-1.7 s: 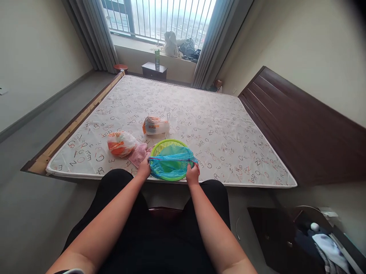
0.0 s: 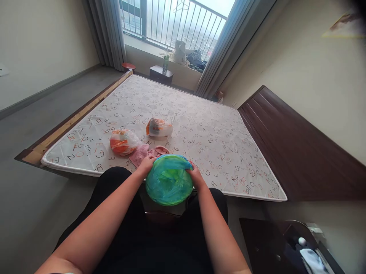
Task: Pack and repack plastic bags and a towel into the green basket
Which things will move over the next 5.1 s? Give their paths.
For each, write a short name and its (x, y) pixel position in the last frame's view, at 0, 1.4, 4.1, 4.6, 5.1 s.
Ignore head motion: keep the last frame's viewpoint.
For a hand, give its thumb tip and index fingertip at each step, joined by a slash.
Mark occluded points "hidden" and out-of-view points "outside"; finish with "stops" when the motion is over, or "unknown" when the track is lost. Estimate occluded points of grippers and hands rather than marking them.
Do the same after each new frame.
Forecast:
green plastic basket: (169, 180) (174, 164) (191, 163) (184, 183) (177, 203)
blue drawstring plastic bag: (169, 180) (168, 165) (180, 162) (177, 178) (173, 193)
white and orange plastic bag bundle: (124, 142) (124, 142) (207, 166) (187, 202) (187, 202)
left hand: (161, 158)/(157, 161) (174, 160)/(173, 159) (176, 163)/(178, 161) (159, 166)/(159, 163) (165, 164)/(166, 166)
right hand: (185, 168)/(185, 162) (183, 164)/(182, 158) (194, 165)/(192, 160) (191, 175)/(190, 169) (187, 181)/(185, 176)

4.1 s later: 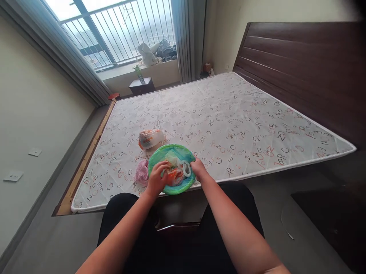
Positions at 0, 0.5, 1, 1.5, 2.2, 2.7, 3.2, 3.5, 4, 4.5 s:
green plastic basket: (172, 169) (155, 203) (143, 235) (153, 208) (150, 198) (149, 189) stops
blue drawstring plastic bag: (173, 167) (171, 187) (170, 206) (167, 196) (161, 190) (159, 181) (156, 182) (152, 183) (147, 200) (152, 198)
white and orange plastic bag bundle: (174, 172) (124, 245) (124, 245) (124, 245) (124, 245) (124, 245) hidden hidden hidden hidden
left hand: (166, 172)/(167, 168) (143, 184)/(149, 179) (145, 182)/(152, 180) (150, 186)/(153, 186) (174, 207)/(179, 210) (102, 178)/(110, 163) (109, 175)/(95, 161) (112, 170)/(103, 157) (125, 172)/(126, 174) (139, 182)/(142, 178)
right hand: (189, 164)/(186, 158) (187, 178)/(184, 172) (183, 187)/(182, 181) (183, 183)/(181, 177) unknown

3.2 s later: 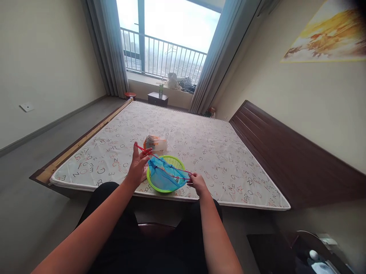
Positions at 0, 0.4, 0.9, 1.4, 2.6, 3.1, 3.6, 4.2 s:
blue drawstring plastic bag: (166, 175) (169, 173) (169, 180) (170, 181) (170, 184) (168, 174) (168, 180) (167, 184)
left hand: (148, 155)/(135, 142) (147, 154)/(138, 142) (160, 158)/(159, 159) (166, 168)/(165, 167) (174, 177)/(173, 181) (163, 166)/(165, 167) (166, 173)/(165, 178) (168, 176)/(172, 175)
right hand: (187, 172)/(189, 174) (191, 158)/(189, 152) (173, 163)/(170, 153) (181, 155)/(181, 157) (184, 155)/(183, 162) (166, 171)/(167, 176) (176, 176)/(170, 171) (170, 169)/(167, 172)

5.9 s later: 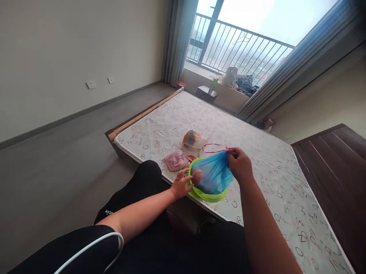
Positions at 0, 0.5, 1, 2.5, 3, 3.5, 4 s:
blue drawstring plastic bag: (213, 174) (183, 152) (161, 136) stops
white and orange plastic bag bundle: (205, 179) (179, 152) (161, 132) stops

